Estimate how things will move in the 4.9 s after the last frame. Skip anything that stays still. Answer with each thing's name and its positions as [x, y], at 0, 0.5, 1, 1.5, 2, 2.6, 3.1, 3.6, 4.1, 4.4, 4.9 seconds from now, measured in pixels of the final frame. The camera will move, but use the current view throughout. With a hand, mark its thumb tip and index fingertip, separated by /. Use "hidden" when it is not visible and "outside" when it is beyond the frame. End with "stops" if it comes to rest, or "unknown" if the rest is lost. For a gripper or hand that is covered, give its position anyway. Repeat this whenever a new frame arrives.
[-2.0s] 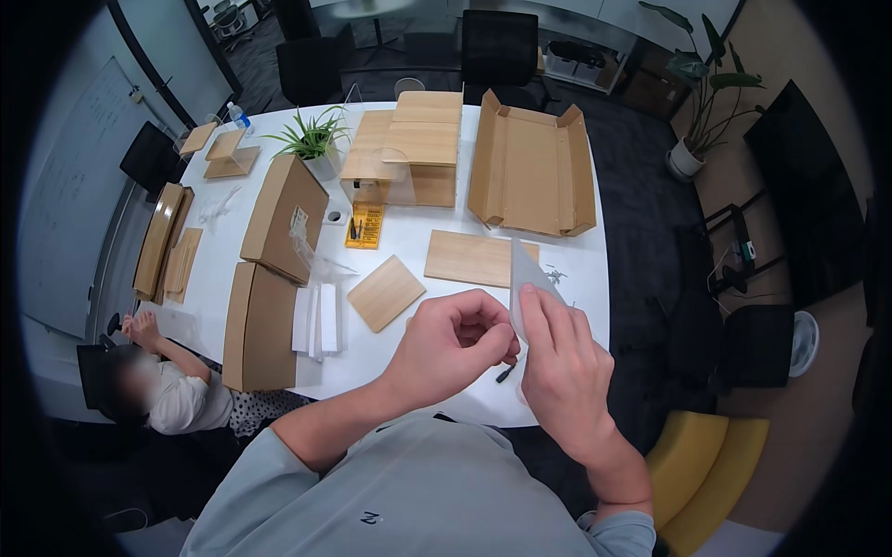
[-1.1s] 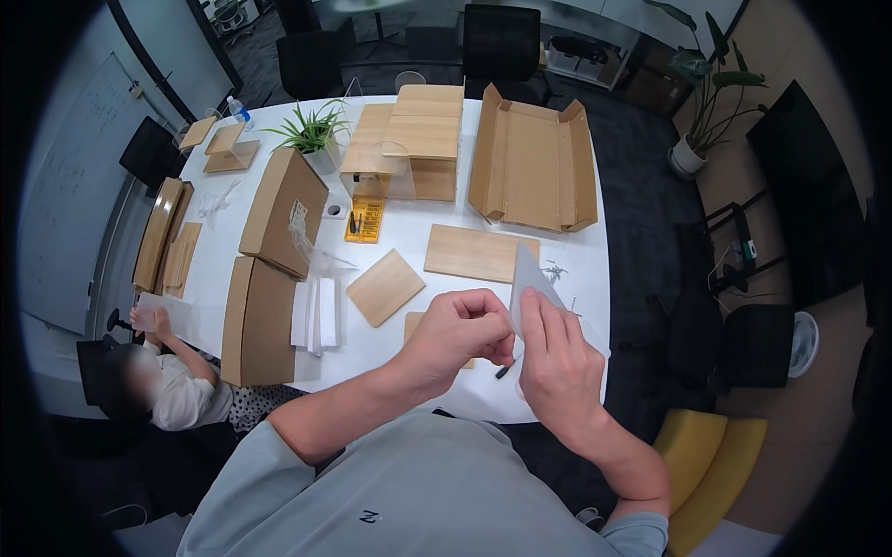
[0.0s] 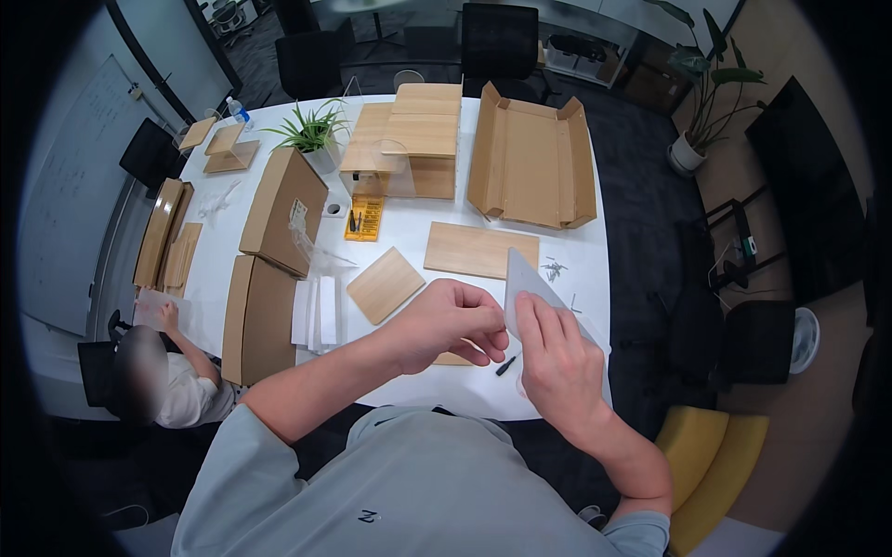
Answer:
clear acrylic panel: [541, 297] [537, 295] [522, 300] [520, 312] [530, 334] [527, 341] [485, 357] [480, 373] [489, 369] stops
protective film with red print: [541, 297] [537, 295] [522, 300] [520, 312] [530, 339] [527, 346] [482, 365] [480, 377] [489, 374] stops
left hand: [502, 317]/[500, 330] [508, 313]/[502, 323] [518, 307]/[509, 317] [519, 307]/[516, 301] [458, 278]/[457, 266] [476, 289]/[466, 289] [496, 316]/[483, 329] [476, 299]/[487, 297] [482, 294]/[495, 294] stops
right hand: [536, 334]/[531, 299] [539, 335]/[535, 297] [537, 336]/[532, 294] [530, 338]/[525, 305] [566, 313]/[564, 294] [561, 321]/[564, 298] [500, 337]/[499, 314] [487, 337]/[484, 317] [493, 335]/[490, 312] stops

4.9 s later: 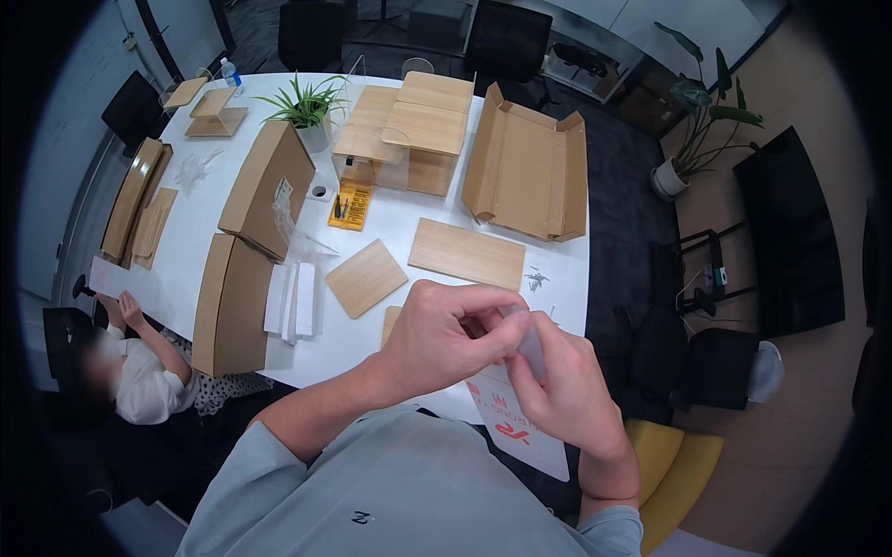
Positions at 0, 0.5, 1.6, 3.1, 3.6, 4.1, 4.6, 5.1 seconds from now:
clear acrylic panel: [510, 390] [513, 391] [526, 307] [531, 311] [533, 311] [533, 309] [531, 309] [531, 320]
protective film with red print: [507, 394] [510, 395] [526, 307] [531, 311] [533, 311] [533, 309] [531, 309] [531, 320]
right hand: [519, 354]/[516, 339] [516, 358]/[520, 343] [531, 331]/[541, 294] [530, 338]/[538, 303] [535, 335]/[545, 303] [534, 334]/[543, 302] [535, 334]/[543, 301] [526, 339]/[533, 304]

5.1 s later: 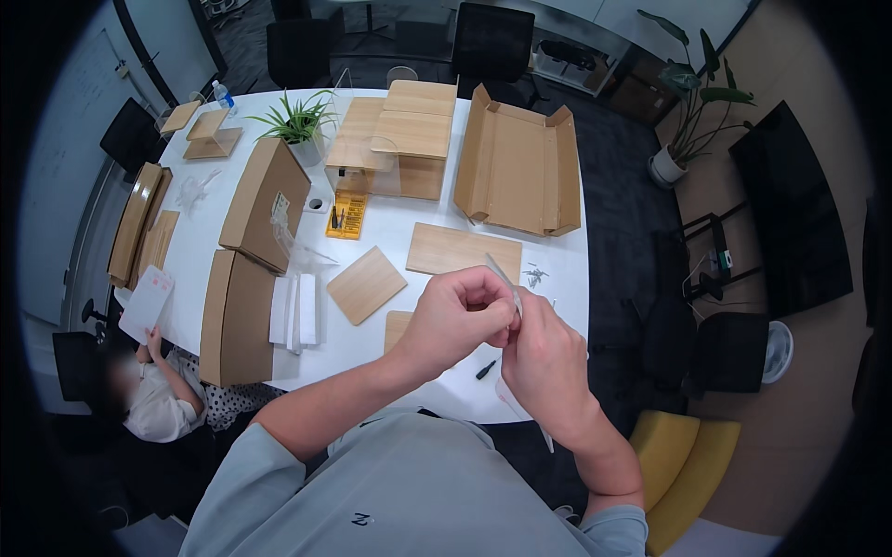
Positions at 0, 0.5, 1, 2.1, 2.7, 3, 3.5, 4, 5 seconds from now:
clear acrylic panel: [516, 309] [517, 308] [515, 342] [486, 283] [467, 310] [476, 304] [526, 290] [564, 326] [500, 335]
protective film with red print: [516, 309] [517, 308] [516, 342] [488, 283] [459, 328] [474, 314] [455, 290] [292, 283] [308, 267]
left hand: [510, 304]/[511, 308] [510, 305]/[510, 310] [514, 303]/[511, 308] [509, 311]/[503, 313] [466, 300]/[461, 291] [501, 305]/[482, 301] [401, 274]/[416, 271] [240, 238]/[252, 232] [297, 261]/[296, 250]
right hand: [514, 329]/[517, 293] [515, 328]/[520, 291] [520, 325]/[519, 298] [511, 319]/[509, 301] [535, 300]/[522, 308] [529, 303]/[519, 309] [591, 311]/[582, 315] [617, 354]/[609, 352] [567, 349]/[558, 350]

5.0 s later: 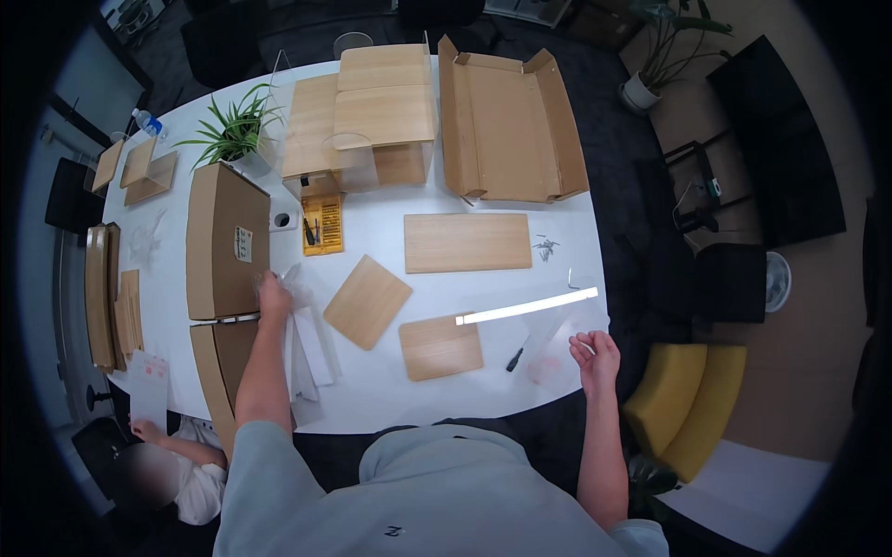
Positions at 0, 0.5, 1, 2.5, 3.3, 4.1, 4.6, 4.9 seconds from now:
clear acrylic panel: [527, 327] [484, 351] [502, 342] [504, 255] [514, 278] stops
small rounded wooden board: [440, 347] [440, 347] [440, 347] [440, 347] [437, 348] [473, 367] [425, 397] [404, 410]
left hand: [279, 289]/[274, 277] [420, 338]/[408, 320] [468, 360]/[471, 373] [397, 366]/[387, 348] [404, 345]/[379, 339] [448, 354]/[434, 331] [406, 371]/[401, 370] [391, 384]/[385, 384]
right hand: [600, 330]/[591, 334] [555, 323]/[547, 326] [573, 326]/[559, 314] [525, 264]/[525, 258] [459, 349]/[467, 341] [485, 366]/[482, 353] [522, 289]/[543, 278] [516, 282]/[536, 273]

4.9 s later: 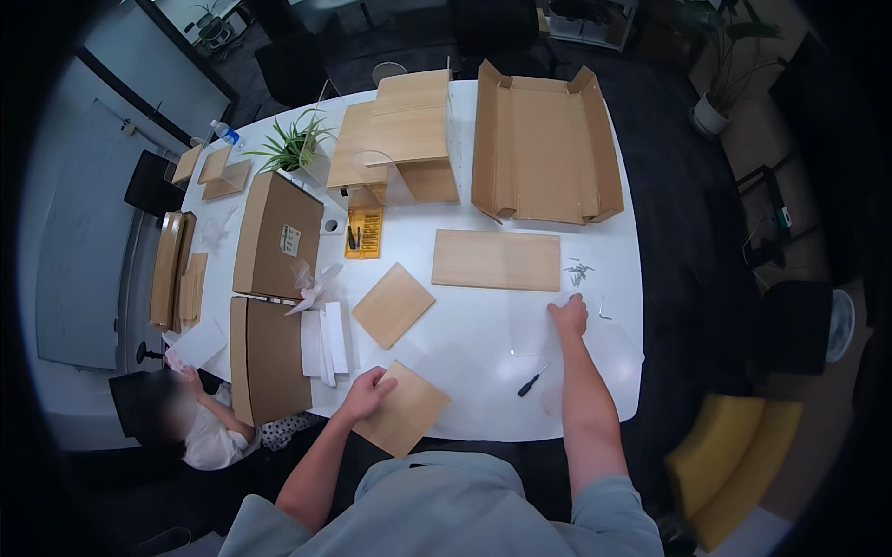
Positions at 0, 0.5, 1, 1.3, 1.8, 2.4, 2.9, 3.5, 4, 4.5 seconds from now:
clear acrylic panel: [538, 298] [542, 314] [580, 356] [573, 340] [522, 304] [516, 293] stops
small rounded wooden board: [400, 408] [410, 396] [419, 393] [392, 398] [398, 387] [418, 370] [421, 371] [405, 369] stops
frosted film-covered acrylic panel: [608, 370] [608, 370] [608, 370] [608, 370] [608, 370] [596, 372] [599, 378] [590, 388] [476, 404] [422, 439]
left hand: [395, 382]/[392, 382] [408, 366]/[405, 367] [409, 356]/[410, 362] [384, 360]/[386, 365] [397, 359]/[392, 359] [427, 360]/[413, 339] [431, 367]/[420, 338] [542, 368]/[538, 351] [481, 389]/[471, 370] [459, 436]/[461, 436]
right hand: [548, 307]/[572, 300] [563, 320]/[564, 321] [589, 360]/[591, 361] [578, 351]/[579, 352] [526, 307]/[531, 309] [613, 351]/[645, 357] [629, 347]/[647, 349] [651, 343]/[648, 347] [517, 383]/[517, 342] [521, 397]/[484, 355]

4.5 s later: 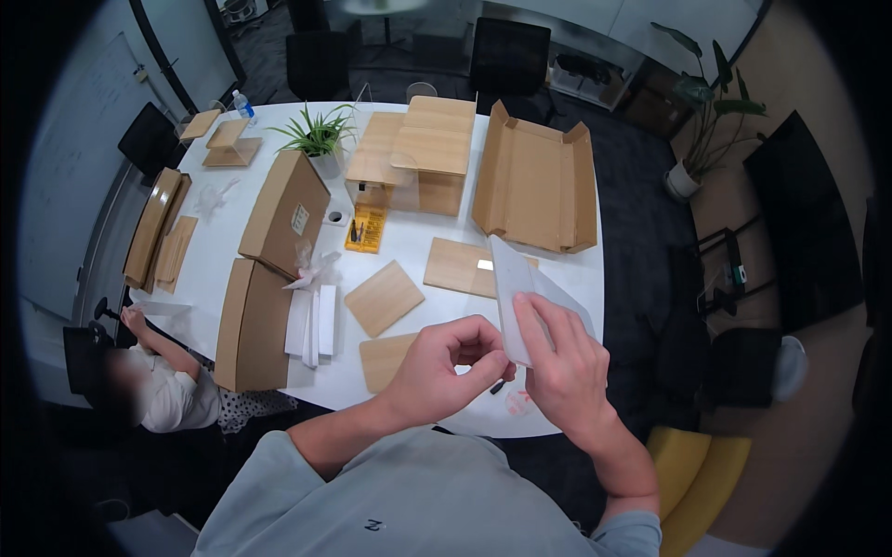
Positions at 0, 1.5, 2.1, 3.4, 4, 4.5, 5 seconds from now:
frosted film-covered acrylic panel: [535, 302] [546, 356] [568, 364] [579, 313] [567, 333] [574, 321] [580, 316]
left hand: [504, 358]/[503, 361] [513, 315]/[509, 312] [531, 344]/[522, 332] [540, 345]/[536, 349] [544, 342]/[540, 344] [541, 339]/[540, 339] [537, 338]/[536, 340]
right hand: [538, 343]/[524, 298] [580, 358]/[575, 334] [557, 368]/[558, 347] [558, 353]/[563, 319] [552, 356]/[556, 323] [551, 347]/[564, 316] [551, 346]/[563, 315]

